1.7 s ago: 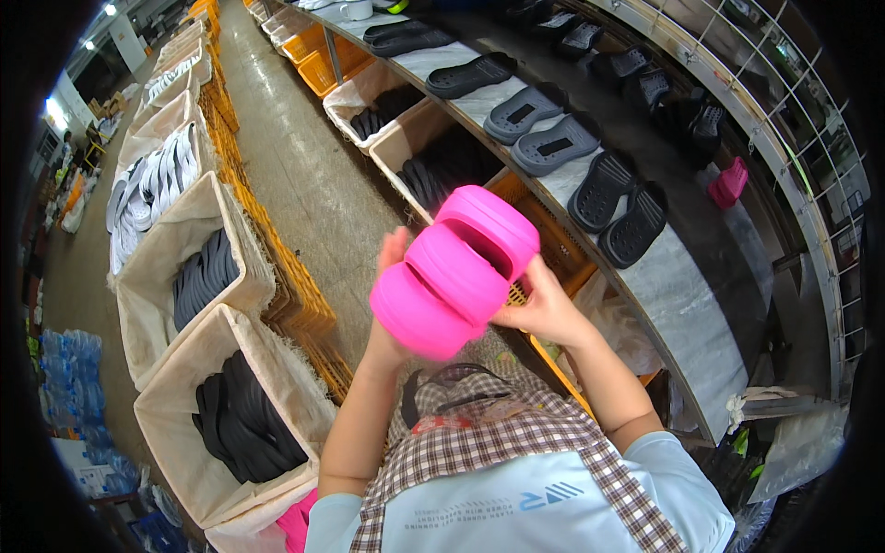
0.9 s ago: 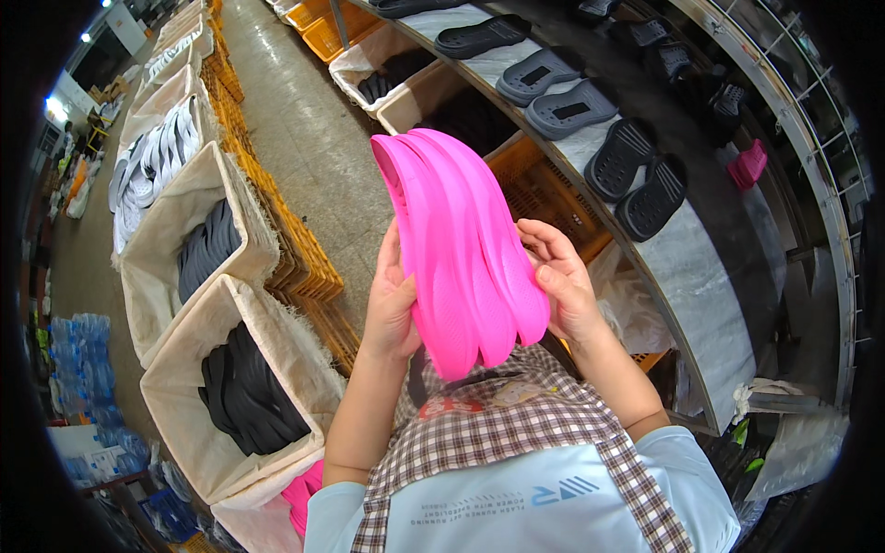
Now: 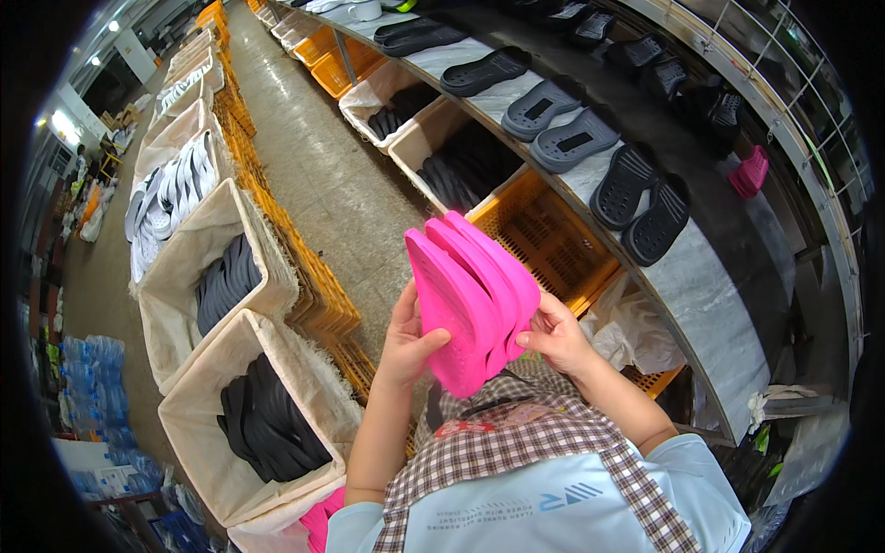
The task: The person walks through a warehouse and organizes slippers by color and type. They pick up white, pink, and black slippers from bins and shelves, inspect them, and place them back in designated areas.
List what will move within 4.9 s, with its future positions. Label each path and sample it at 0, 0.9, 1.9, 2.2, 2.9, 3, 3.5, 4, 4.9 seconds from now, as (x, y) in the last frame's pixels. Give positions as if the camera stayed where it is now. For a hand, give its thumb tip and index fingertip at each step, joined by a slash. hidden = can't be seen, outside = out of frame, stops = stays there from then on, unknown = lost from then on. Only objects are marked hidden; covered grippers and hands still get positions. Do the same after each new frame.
stack of pink slipper soles: (473, 300) (423, 311) (422, 301) (421, 297) (397, 294) (403, 294) (612, 301) (718, 311) (727, 313)
stack of pink slipper soles: (750, 173) (750, 173) (750, 173) (750, 173) (750, 173) (750, 173) (750, 173) (750, 173) (738, 194)
left hand: (446, 335)/(418, 270) (450, 318)/(461, 303) (416, 285)/(442, 272) (400, 276)/(431, 258) (392, 286)/(421, 256) (410, 283)/(440, 254) (600, 294)/(596, 248) (720, 304)/(713, 288) (601, 277)/(601, 276)
right hand: (516, 341)/(504, 285) (498, 316)/(456, 303) (530, 295)/(505, 256) (534, 297)/(491, 270) (566, 283)/(516, 270) (563, 287)/(519, 267) (635, 328)/(631, 288) (731, 335)/(712, 322) (746, 184)/(744, 185)

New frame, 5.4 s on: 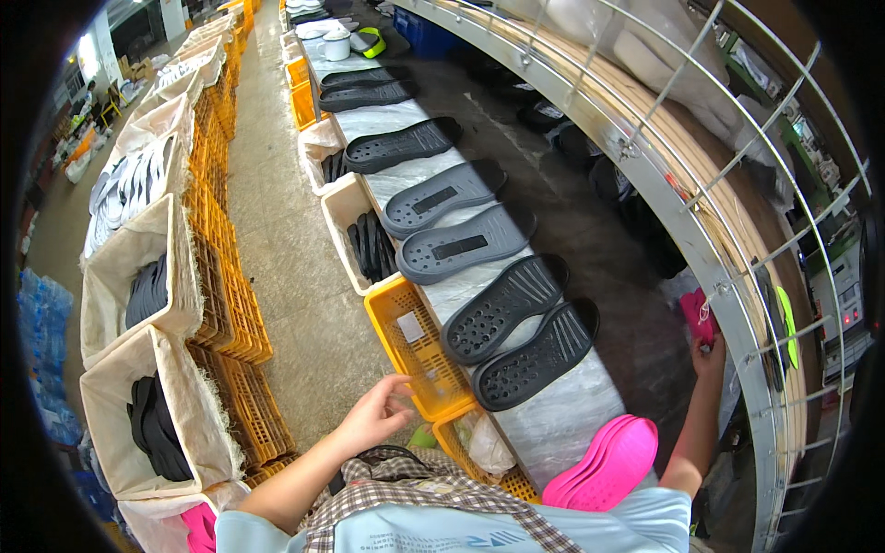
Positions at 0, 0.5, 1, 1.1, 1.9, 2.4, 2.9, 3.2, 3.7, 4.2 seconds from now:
stack of pink slipper soles: (698, 315) (455, 349) (272, 385) (268, 390) (287, 402) (286, 405) (257, 397) (241, 404) (246, 407) (252, 403)
left hand: (409, 415)/(409, 382) (397, 391)/(400, 325) (243, 361)/(287, 345) (240, 363)/(285, 349) (266, 371)/(306, 367) (263, 373)/(301, 366) (245, 388)/(275, 369) (226, 401)/(270, 374) (232, 409)/(269, 378) (250, 421)/(264, 382)
right hand: (714, 330)/(706, 327) (492, 456)/(517, 386) (295, 433)/(330, 374) (280, 432)/(316, 374) (277, 398)/(316, 366) (288, 401)/(312, 369) (290, 430)/(292, 389) (285, 452)/(293, 402) (268, 466)/(300, 401) (277, 468)/(299, 392)

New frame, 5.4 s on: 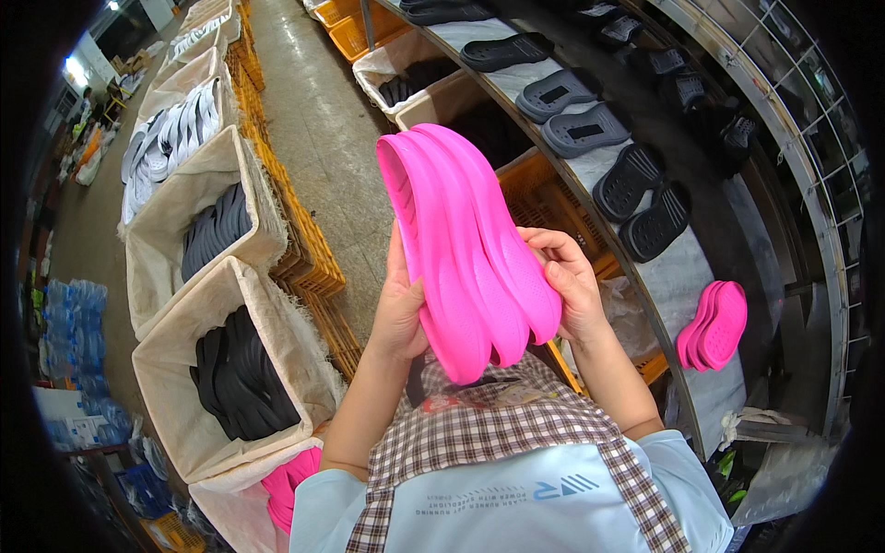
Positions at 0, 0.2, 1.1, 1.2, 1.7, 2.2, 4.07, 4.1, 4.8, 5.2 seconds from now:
stack of pink slipper soles: (466, 252) (469, 252) (453, 253) (438, 260) (411, 276) (377, 271) (626, 279) (637, 284) (688, 295) (693, 286)
left hand: (437, 266)/(417, 209) (439, 271)/(417, 208) (427, 267)/(425, 225) (426, 264)/(442, 237) (428, 281)/(444, 262) (366, 267)/(397, 232) (621, 270)/(617, 234) (637, 280)/(633, 240) (699, 285)/(688, 265) (613, 319)/(622, 301)
right hand: (553, 263)/(531, 241) (550, 272)/(533, 241) (518, 300)/(497, 251) (521, 292)/(486, 251) (503, 293)/(455, 259) (599, 236)/(554, 213) (635, 316)/(625, 287) (645, 322)/(636, 294) (658, 351)/(649, 336) (633, 353)/(619, 336)

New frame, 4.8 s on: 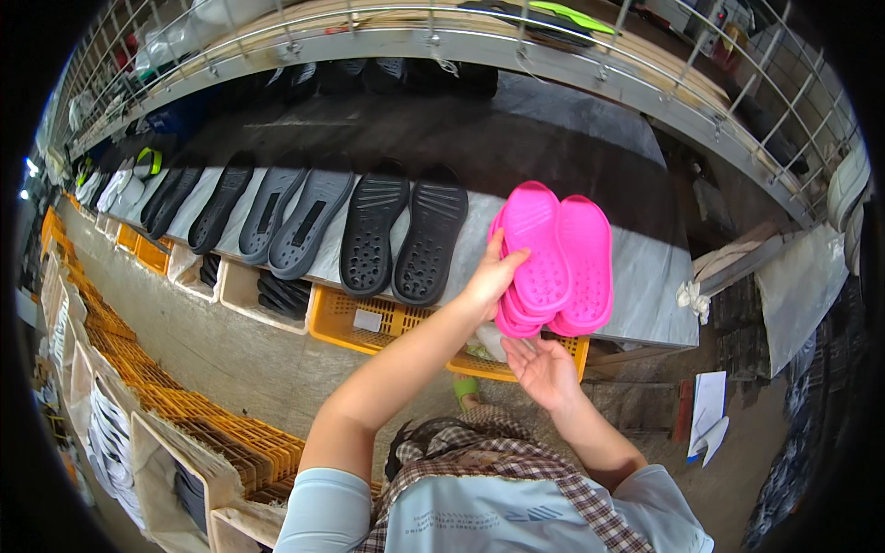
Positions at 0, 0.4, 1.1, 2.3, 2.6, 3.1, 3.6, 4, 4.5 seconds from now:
stack of pink slipper soles: (530, 257) (448, 308) stops
stack of black slipper soles: (456, 79) (456, 79) (456, 79) (432, 69) (452, 67) (496, 76) (337, 174) (143, 355) (134, 416)
left hand: (524, 248)/(506, 230) (450, 379)/(453, 346) (342, 442)/(330, 429) (340, 410)/(331, 408) (343, 408)/(334, 404) (330, 412)/(322, 407) (273, 387)/(259, 354) (169, 360)/(183, 334) (157, 404)/(167, 377)
right hand: (540, 338)/(522, 331) (475, 415)/(453, 406) (478, 74)/(475, 80) (457, 83)/(458, 91) (468, 93)/(469, 100) (514, 97)/(514, 103) (445, 216)/(431, 224) (235, 398)/(222, 337) (182, 386)/(172, 362)

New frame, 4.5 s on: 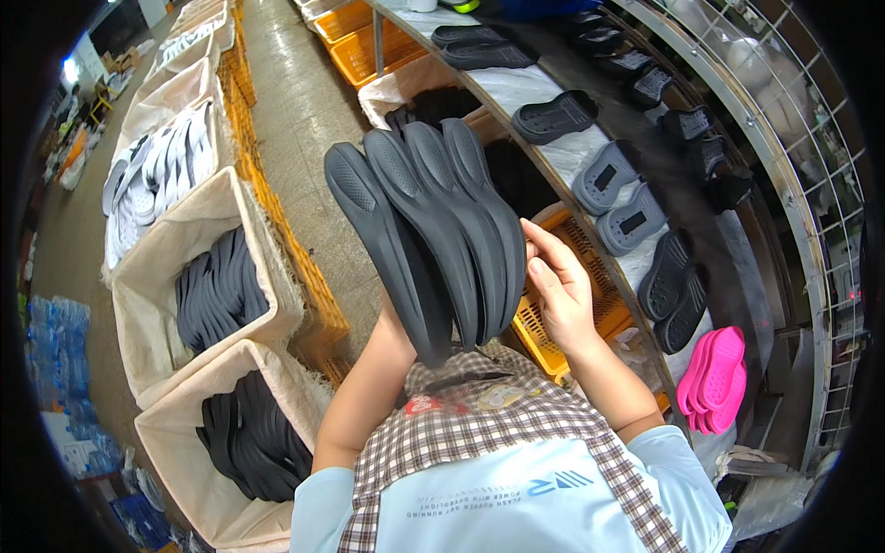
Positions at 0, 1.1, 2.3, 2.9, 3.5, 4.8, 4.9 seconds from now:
stack of black slipper soles: (433, 235) (419, 251) (438, 233) (454, 252) (447, 272) (417, 282) (414, 283)
left hand: (412, 229)/(456, 216) (424, 252)/(452, 231) (404, 254)/(409, 214) (435, 294)/(419, 250) (385, 280)/(385, 246) (384, 313)/(368, 255) (383, 315)/(367, 258)
right hand: (528, 264)/(520, 225) (508, 277)/(507, 236) (487, 295)/(506, 217) (491, 278)/(502, 202) (520, 268)/(500, 240) (493, 328)/(488, 278) (490, 331)/(488, 282)

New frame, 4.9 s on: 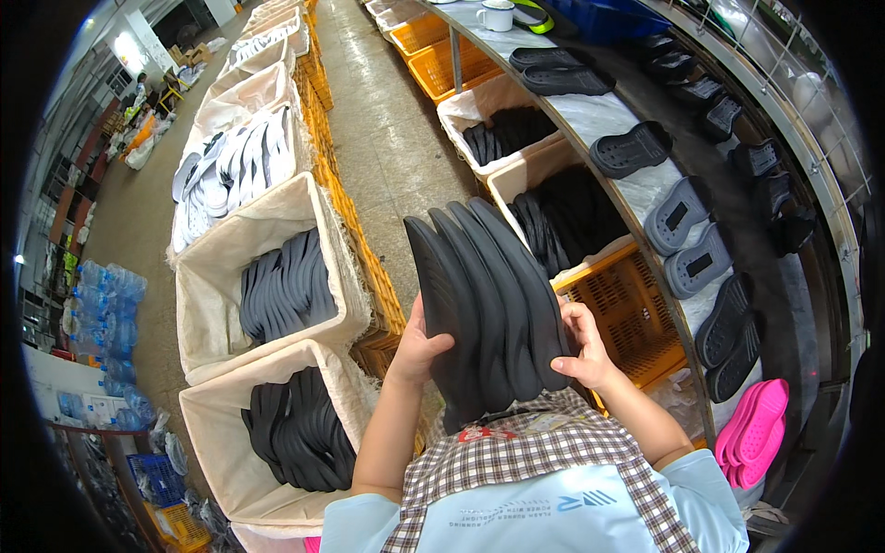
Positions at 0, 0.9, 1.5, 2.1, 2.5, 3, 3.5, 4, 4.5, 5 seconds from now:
stack of black slipper soles: (485, 311) (481, 311) (408, 316) (402, 316) (400, 317) (444, 313) (466, 288) (487, 292) (499, 318) (503, 399)
single black slipper sole: (734, 357) (734, 357) (734, 357) (734, 357) (734, 357) (734, 357) (728, 361) (671, 275) (546, 316) (516, 361)
left hand: (453, 338)/(442, 280) (436, 292)/(450, 285) (409, 318)/(452, 273) (406, 302)/(447, 262) (410, 304)/(437, 271) (427, 330)/(445, 329) (434, 325)/(450, 326) (479, 297)/(499, 297) (474, 311)/(466, 288) (431, 428)/(431, 379)
right hand: (551, 365)/(555, 317) (545, 308)/(527, 279) (580, 294)/(550, 289) (569, 294)/(529, 289) (563, 295)/(527, 290) (555, 296)/(544, 270) (734, 379)/(733, 381) (689, 323)/(699, 298) (543, 289)/(520, 286) (497, 362)/(488, 379)

